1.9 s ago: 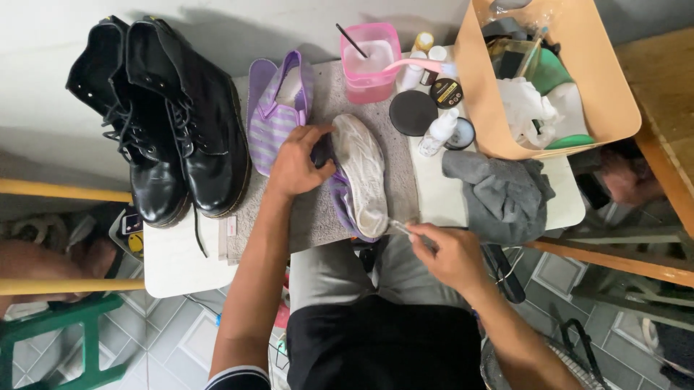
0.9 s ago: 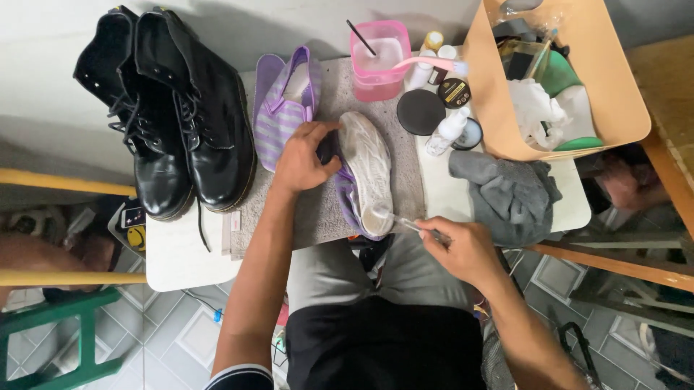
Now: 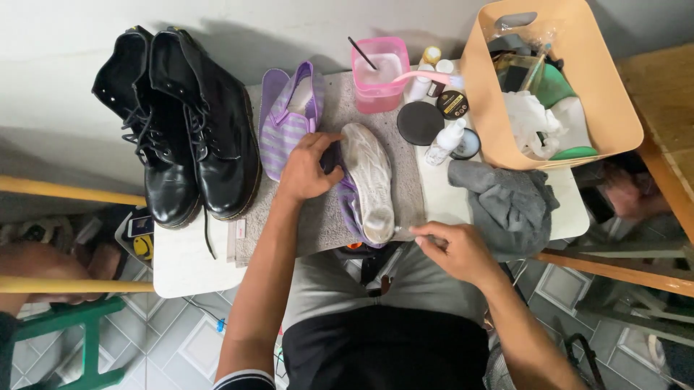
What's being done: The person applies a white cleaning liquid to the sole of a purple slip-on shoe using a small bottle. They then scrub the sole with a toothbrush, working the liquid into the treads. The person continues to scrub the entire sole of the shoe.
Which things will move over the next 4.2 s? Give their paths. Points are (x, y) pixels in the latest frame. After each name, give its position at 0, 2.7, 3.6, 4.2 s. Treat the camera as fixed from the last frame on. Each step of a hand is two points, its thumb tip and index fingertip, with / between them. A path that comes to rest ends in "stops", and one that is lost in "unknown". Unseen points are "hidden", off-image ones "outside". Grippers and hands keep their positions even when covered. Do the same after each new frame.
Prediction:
clear toothbrush: (410, 231) (409, 217) (420, 232) (409, 215)
left hand: (340, 170)/(342, 138) (343, 253)/(336, 218) (370, 253)/(353, 211) (370, 251)/(353, 211)
right hand: (421, 239)/(410, 235) (419, 222)/(411, 218) (438, 233)/(427, 230) (421, 210)/(413, 211)

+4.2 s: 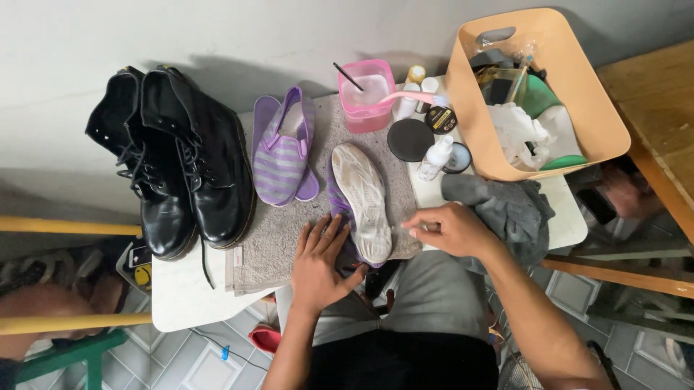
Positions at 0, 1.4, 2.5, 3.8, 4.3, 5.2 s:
clear toothbrush: (403, 226) (401, 227) (414, 218) (386, 187) (378, 180) (363, 173)
right hand: (416, 221)/(407, 222) (414, 234)/(407, 237) (433, 231)/(424, 230) (389, 197)/(385, 192) (382, 184)/(379, 178) (372, 177)/(369, 174)

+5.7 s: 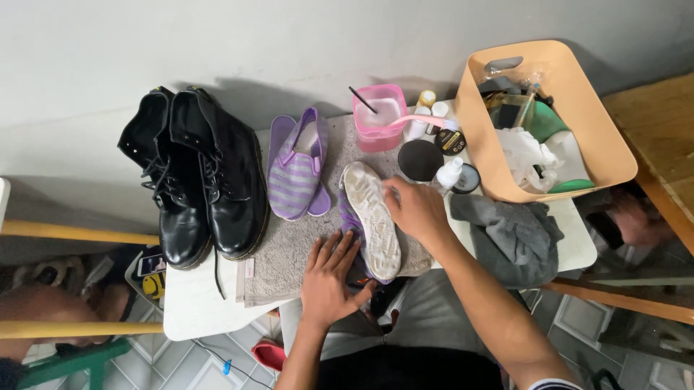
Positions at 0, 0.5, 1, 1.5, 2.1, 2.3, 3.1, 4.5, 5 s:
clear toothbrush: (383, 190) (395, 205) (391, 193) (401, 216) (399, 224) (403, 250) (412, 272) (426, 275) (412, 280)
right hand: (387, 198)/(384, 197) (404, 217)/(403, 209) (397, 201)/(397, 194) (409, 227)/(409, 219) (407, 236)/(404, 226) (411, 259)/(407, 250) (426, 276)/(418, 276) (439, 283)/(430, 280) (430, 288)/(420, 282)

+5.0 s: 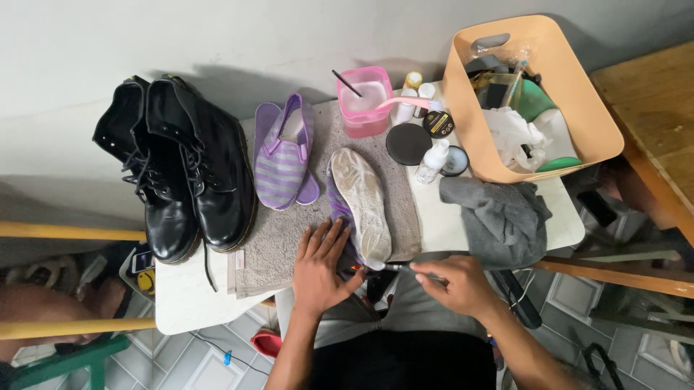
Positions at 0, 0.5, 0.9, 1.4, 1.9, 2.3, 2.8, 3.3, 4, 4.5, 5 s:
clear toothbrush: (403, 263) (419, 249) (411, 243) (388, 207) (383, 207) (377, 190) (366, 184) (378, 181) (388, 203) stops
small white bottle: (433, 160) (433, 160) (433, 160) (433, 160) (433, 160) (433, 160) (433, 160) (433, 160) (431, 158) (397, 188) (390, 189)
left hand: (367, 268)/(348, 229) (366, 268)/(349, 228) (366, 268)/(348, 229) (367, 267)/(349, 229) (367, 266)/(348, 229) (367, 267)/(348, 229) (365, 269)/(348, 229) (365, 270)/(347, 228) (336, 211)/(336, 195) stops
right hand: (421, 270)/(412, 265) (432, 263)/(422, 258) (423, 252)/(415, 249) (405, 217)/(399, 217) (396, 207)/(389, 206) (386, 198)/(383, 197) (376, 188)/(374, 185) (385, 195)/(385, 191) (411, 168)/(441, 138) (411, 199)/(373, 176) (406, 198)/(370, 181)

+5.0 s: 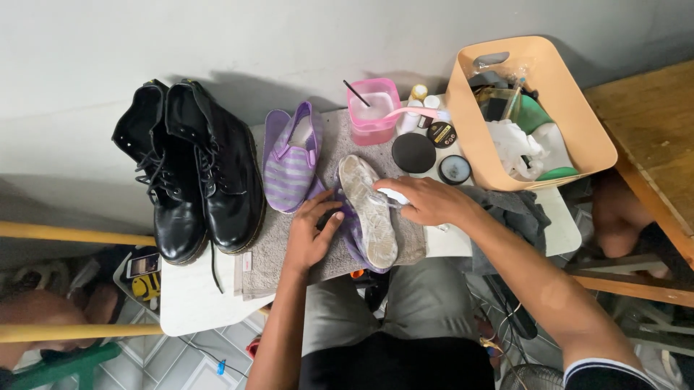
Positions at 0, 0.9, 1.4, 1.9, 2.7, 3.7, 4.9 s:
clear toothbrush: (390, 206) (390, 206) (402, 219) (401, 194) (379, 124) (401, 210) (405, 196)
small white bottle: (395, 196) (440, 170) stops
right hand: (410, 205)/(376, 188) (437, 199)/(472, 169) (418, 225)/(406, 218) (414, 204)/(406, 197) (398, 133)/(398, 135) (412, 219)/(402, 215) (414, 214)/(404, 208)

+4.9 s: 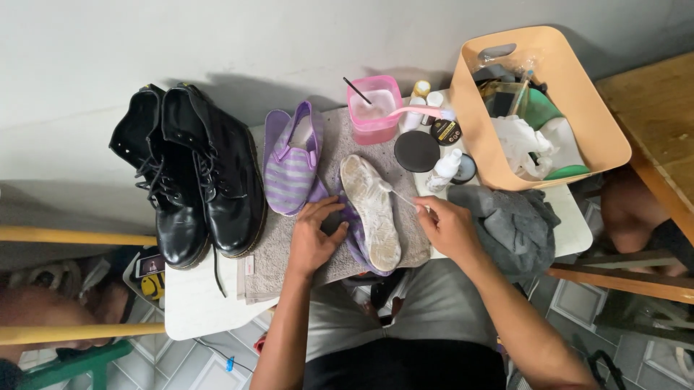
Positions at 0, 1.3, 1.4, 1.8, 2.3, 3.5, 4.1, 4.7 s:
clear toothbrush: (408, 200) (397, 210) (393, 221) (394, 225) (393, 232) (388, 211) (383, 198) (382, 180)
right hand: (419, 216)/(408, 210) (405, 223)/(395, 218) (406, 224)/(395, 218) (405, 230)/(395, 223) (408, 237)/(400, 231) (401, 217)/(394, 213) (390, 203)/(386, 200) (387, 193)/(385, 192)

